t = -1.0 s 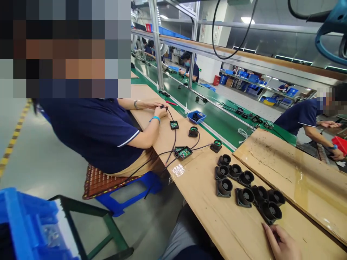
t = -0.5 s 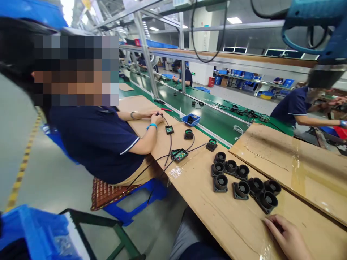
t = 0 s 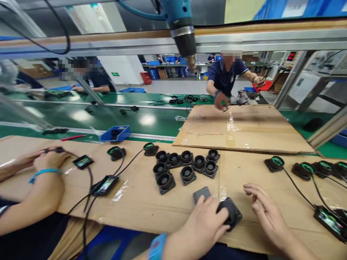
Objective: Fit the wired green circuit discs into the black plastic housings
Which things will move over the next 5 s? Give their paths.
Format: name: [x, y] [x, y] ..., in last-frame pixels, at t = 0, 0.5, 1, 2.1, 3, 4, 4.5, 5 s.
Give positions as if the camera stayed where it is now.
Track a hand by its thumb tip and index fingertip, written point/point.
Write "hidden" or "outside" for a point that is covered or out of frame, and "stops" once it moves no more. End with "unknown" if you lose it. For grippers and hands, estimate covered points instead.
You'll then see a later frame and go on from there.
black plastic housing: [202, 196] [229, 171] [229, 172] [219, 155] [212, 166] [226, 168] stops
black plastic housing: hidden hidden hidden [231, 179] [240, 182] stops
black plastic housing: [230, 213] [252, 179] [256, 176] [247, 168] stops
small black plastic part: hidden hidden hidden hidden [258, 168] [155, 167] hidden hidden
left hand: [225, 224]/[224, 217] [252, 199]/[248, 185] [255, 188]/[247, 177] [232, 170]/[239, 166] [228, 175]/[228, 174] [153, 159]/[159, 161] [96, 114]/[108, 124] [193, 149]/[194, 147]
right hand: [253, 204]/[246, 191] [260, 187]/[258, 182] [249, 177]/[254, 175] [239, 186]/[236, 185] [258, 159]/[259, 166] [191, 196]/[183, 186] unknown

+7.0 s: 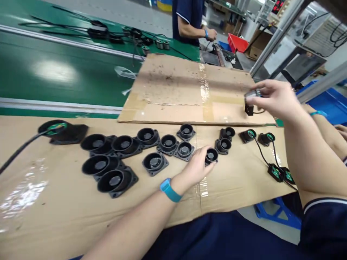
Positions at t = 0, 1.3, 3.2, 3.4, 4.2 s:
black plastic housing: [211, 156] [211, 160] [219, 172] [218, 171] [215, 166]
wired green circuit disc: [255, 95] [212, 158] [222, 167] [220, 166] [216, 164]
left hand: [214, 162]/[213, 147] [215, 164]/[214, 153] [226, 188]/[222, 162] [224, 184]/[220, 166] [221, 177]/[218, 164]
right hand: [247, 97]/[252, 89] [211, 168]/[214, 152] [249, 177]/[245, 162] [256, 171]/[250, 161] [269, 176]/[269, 164]

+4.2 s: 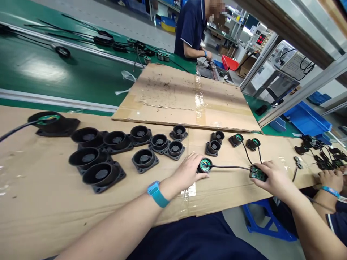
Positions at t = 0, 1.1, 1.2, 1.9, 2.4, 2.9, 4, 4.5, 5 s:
black plastic housing: [204, 166] [201, 166] [211, 164] [274, 145] hidden hidden [268, 144] stops
black plastic housing: [213, 148] [213, 148] [213, 148] [209, 157] [207, 156] [211, 155] [197, 156] [198, 156] [194, 151]
wired green circuit disc: [205, 165] [203, 165] [213, 164] [276, 144] hidden hidden [270, 142] stops
wired green circuit disc: hidden hidden hidden [175, 96] [175, 96] [176, 96] [210, 160] [207, 164] [197, 161]
left hand: [210, 176]/[207, 163] [195, 162]/[194, 149] [195, 161]/[194, 150] [206, 162]/[206, 163] [207, 166]/[209, 146] [209, 159]/[212, 152] [199, 160]/[201, 149] [200, 160]/[200, 147] [194, 155]/[193, 141]
right hand: [254, 176]/[254, 165] [201, 174]/[204, 164] [213, 172]/[215, 161] [273, 144]/[274, 142] [223, 101]/[224, 103] [168, 94]/[171, 90] [214, 160]/[209, 154] [208, 166]/[212, 161] [207, 166]/[205, 159]

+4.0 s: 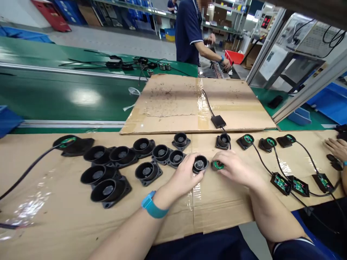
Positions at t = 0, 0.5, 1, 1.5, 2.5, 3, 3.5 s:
black plastic housing: [200, 164] [201, 164] [198, 159] [197, 159] [201, 162] [204, 162] [203, 154]
wired green circuit disc: [218, 165] [216, 170] [205, 167] [212, 154] [202, 160] [210, 159] [218, 146]
left hand: [202, 169]/[203, 156] [203, 168]/[202, 154] [197, 163]/[194, 148] [200, 162]/[197, 150] [203, 165]/[203, 155] [205, 168]/[204, 156] [201, 187]/[190, 145]
right hand: [219, 168]/[212, 161] [212, 175]/[217, 168] [211, 174]/[209, 166] [219, 159]/[219, 148] [202, 167]/[203, 156] [202, 169]/[204, 157] [203, 163]/[205, 150]

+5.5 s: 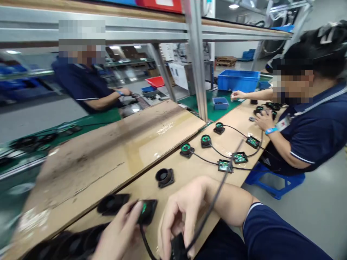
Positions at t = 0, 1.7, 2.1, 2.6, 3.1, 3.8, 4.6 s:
black plastic housing: [145, 212] outside outside outside stops
black plastic housing: [164, 177] [164, 177] [164, 177] [154, 185] [148, 200] hidden [136, 205]
wired green circuit disc: [144, 209] outside outside outside stops
wired green circuit disc: hidden hidden hidden hidden [62, 169] [80, 172] [148, 196]
left hand: [144, 202]/[143, 201] outside outside [155, 205]/[137, 190] [158, 203]/[146, 189] unknown
right hand: [205, 236]/[178, 256] [138, 234]/[148, 224] [137, 226]/[147, 216] [153, 189]/[157, 175] [131, 169]/[136, 161] [102, 167]/[111, 160] [162, 194]/[157, 185]

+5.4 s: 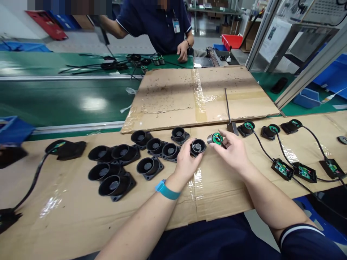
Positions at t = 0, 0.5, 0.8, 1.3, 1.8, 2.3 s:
black plastic housing: [197, 147] [203, 152] [200, 150] [198, 150] [203, 149] [203, 149]
wired green circuit disc: [216, 139] [204, 150] [200, 149] [191, 151] [201, 148] [204, 147]
left hand: [201, 150]/[196, 139] [200, 155]/[200, 142] [200, 156]/[201, 143] [197, 161]/[193, 135] [183, 153]/[186, 136] [187, 154]/[191, 139]
right hand: [210, 144]/[213, 134] [200, 155]/[202, 145] [200, 157]/[200, 145] stops

